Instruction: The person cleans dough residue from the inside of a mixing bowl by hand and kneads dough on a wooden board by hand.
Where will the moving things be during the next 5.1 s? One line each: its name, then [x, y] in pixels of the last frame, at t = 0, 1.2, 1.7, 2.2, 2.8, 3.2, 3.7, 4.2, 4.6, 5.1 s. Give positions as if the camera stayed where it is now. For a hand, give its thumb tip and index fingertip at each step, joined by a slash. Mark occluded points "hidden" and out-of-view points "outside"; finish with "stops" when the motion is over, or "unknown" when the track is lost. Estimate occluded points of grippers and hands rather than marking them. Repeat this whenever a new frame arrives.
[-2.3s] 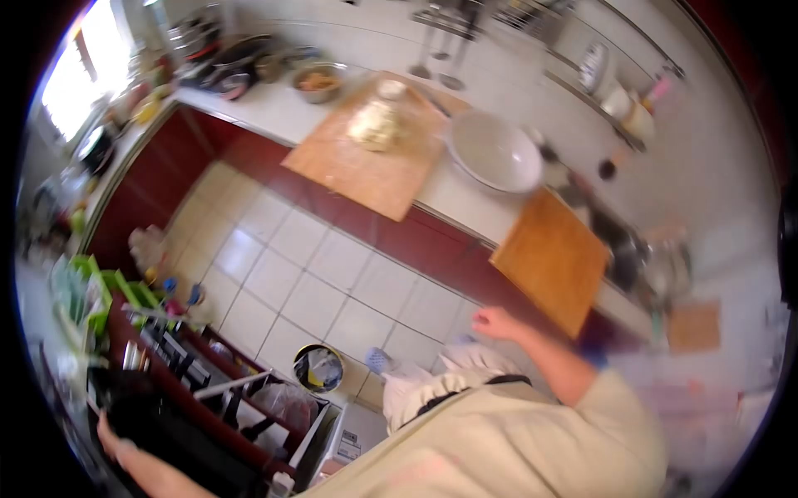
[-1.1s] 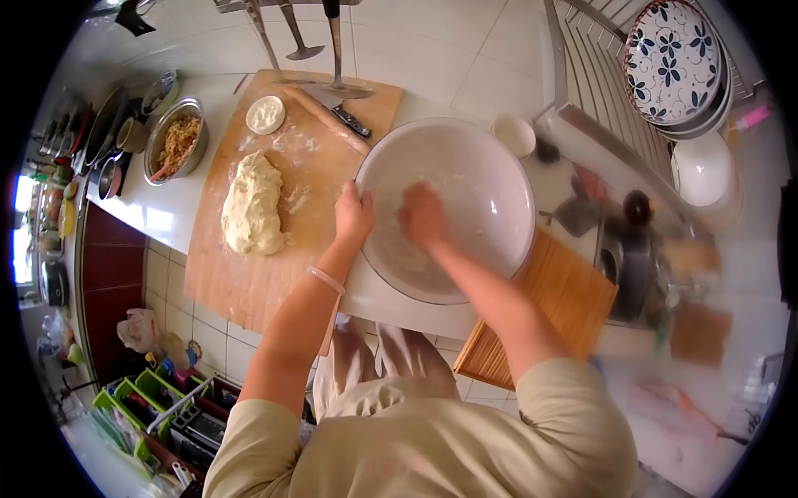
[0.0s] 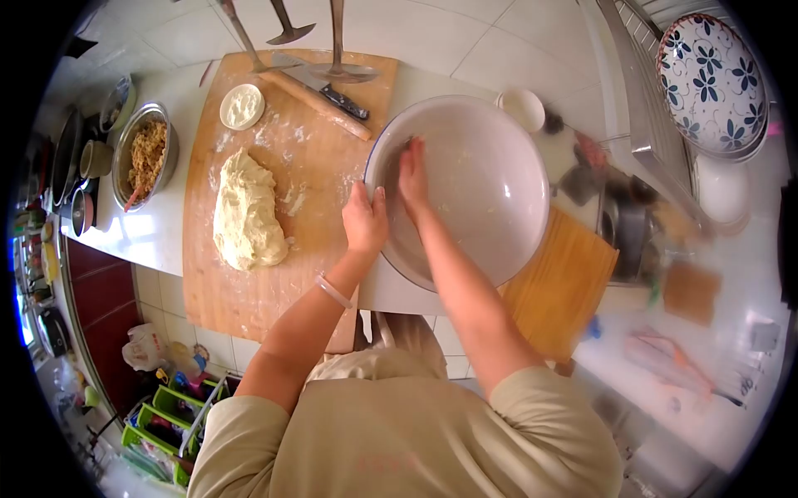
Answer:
small dough scrap: hidden [408, 182] [404, 192] [401, 204] [406, 216] [397, 194] [423, 241] stops
small dough scrap: hidden hidden hidden hidden hidden hidden hidden [409, 233] [439, 199] [472, 161]
left hand: [380, 188]/[371, 192] [379, 191]/[370, 194] [376, 186]/[370, 196] [375, 188]/[369, 194] [376, 181]/[368, 186] [376, 181]/[366, 182] [377, 181]/[368, 186] [375, 181]/[366, 183] [377, 182]/[368, 185] [378, 229]/[367, 225]
right hand: [395, 159]/[400, 143] [410, 205]/[409, 183] [403, 241]/[392, 222] [408, 233]/[400, 211] [418, 248]/[412, 229] [408, 216]/[404, 198] [404, 243]/[392, 230] [407, 256]/[407, 243] [452, 178]/[466, 159] [458, 181]/[463, 162]

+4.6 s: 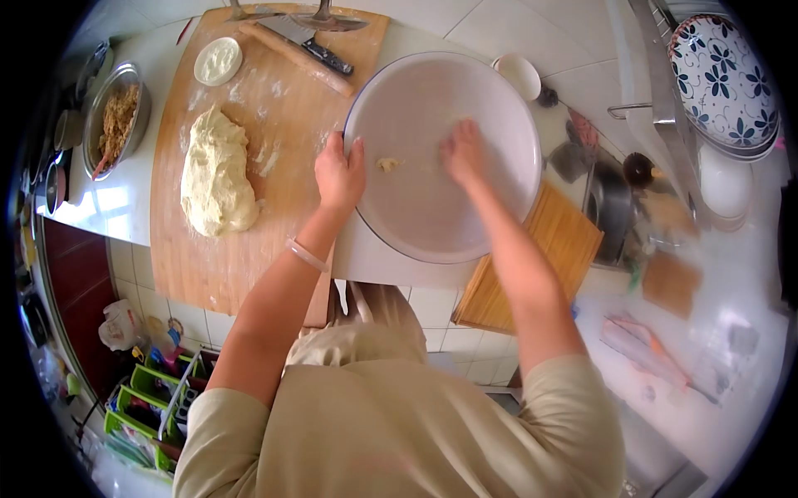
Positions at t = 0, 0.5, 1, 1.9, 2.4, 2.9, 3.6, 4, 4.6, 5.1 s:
small dough scrap: [424, 161] [461, 125] [369, 131] [387, 137] [417, 115] [428, 122] [425, 115] [423, 111] [423, 115] [423, 118]
left hand: [359, 139]/[349, 142] [357, 190]/[345, 186] [359, 119]/[349, 125] [358, 131]/[344, 142] stops
right hand: [439, 142]/[455, 123] [445, 144]/[452, 126] [357, 156]/[367, 129] [387, 162]/[390, 139] [405, 146]/[409, 126] [413, 157]/[418, 137] [412, 144]/[428, 124] [403, 143]/[405, 122] [412, 144]/[407, 130] [401, 143]/[404, 124]

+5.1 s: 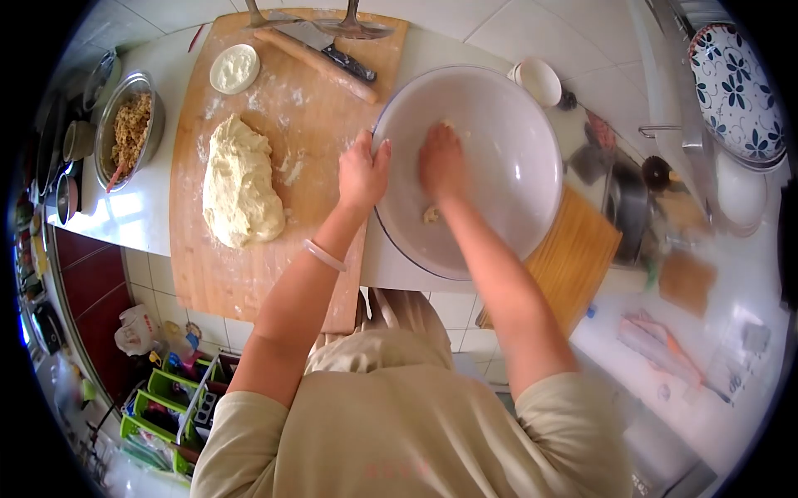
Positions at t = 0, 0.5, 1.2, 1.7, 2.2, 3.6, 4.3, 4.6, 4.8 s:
small dough scrap: [448, 124] [471, 131] [452, 143] [468, 125] [451, 169] stops
right hand: [427, 150]/[429, 131] [439, 157]/[442, 137] [444, 181]/[443, 161] [439, 152]/[437, 135] [432, 159]/[434, 143] [432, 207]/[429, 184] [455, 216]/[456, 193] [449, 156]/[468, 133] [415, 169]/[427, 140]

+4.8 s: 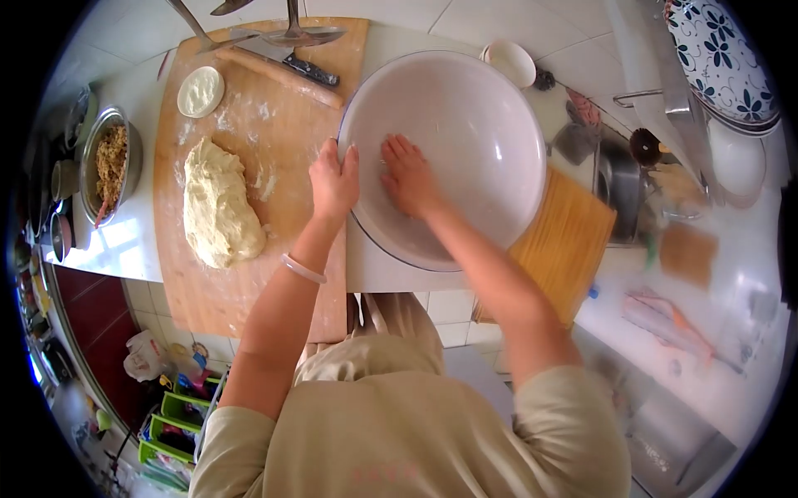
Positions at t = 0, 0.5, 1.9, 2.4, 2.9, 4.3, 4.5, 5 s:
small dough scrap: [414, 208] [414, 208] [414, 208] [414, 208] hidden [478, 136] [475, 179] [459, 213]
small dough scrap: [421, 167] [421, 167] [421, 167] [421, 167] [387, 169] hidden hidden hidden
right hand: [389, 170]/[398, 138] [418, 144]/[425, 126] [482, 143]/[472, 122] [471, 139]/[459, 112] [397, 200]/[395, 172] [486, 155]/[478, 139] [471, 197]/[472, 196] [458, 204]/[462, 200]

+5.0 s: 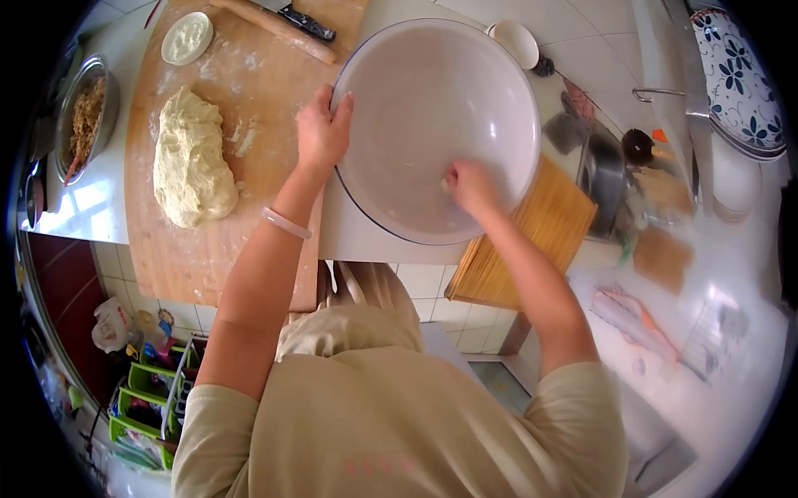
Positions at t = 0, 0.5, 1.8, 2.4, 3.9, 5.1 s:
small dough scrap: [446, 184] [438, 147] [459, 120] stops
right hand: [443, 176]/[448, 172] [434, 153]/[436, 148] [415, 201]/[415, 172] [404, 168]/[402, 137] [419, 147]/[432, 116] [381, 123]/[384, 93]

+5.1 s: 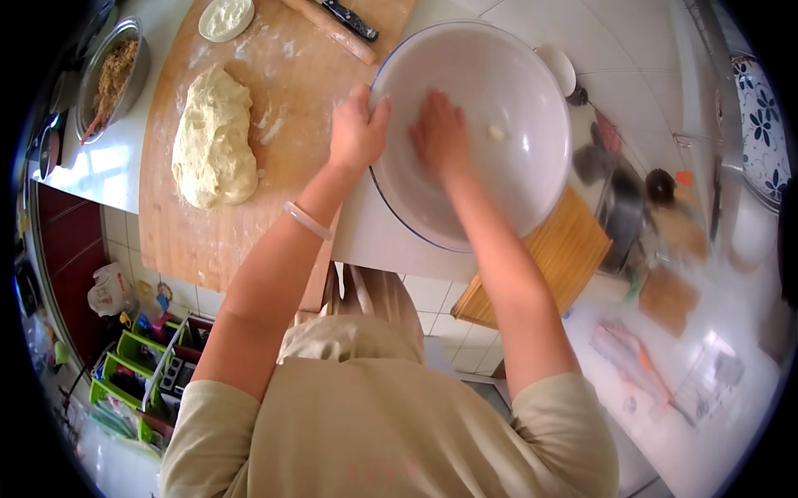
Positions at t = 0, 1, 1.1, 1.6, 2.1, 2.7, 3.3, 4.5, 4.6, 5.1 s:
small dough scrap: [496, 132] hidden hidden [469, 97] [486, 99] stops
right hand: [413, 130]/[420, 101] [470, 130]/[499, 117] [470, 109]/[501, 102] [447, 141]/[458, 113] [417, 125]/[429, 95] [426, 87]/[448, 68] [493, 101]/[495, 82] [462, 199]/[456, 178] [450, 203]/[439, 186] [451, 174]/[439, 158]

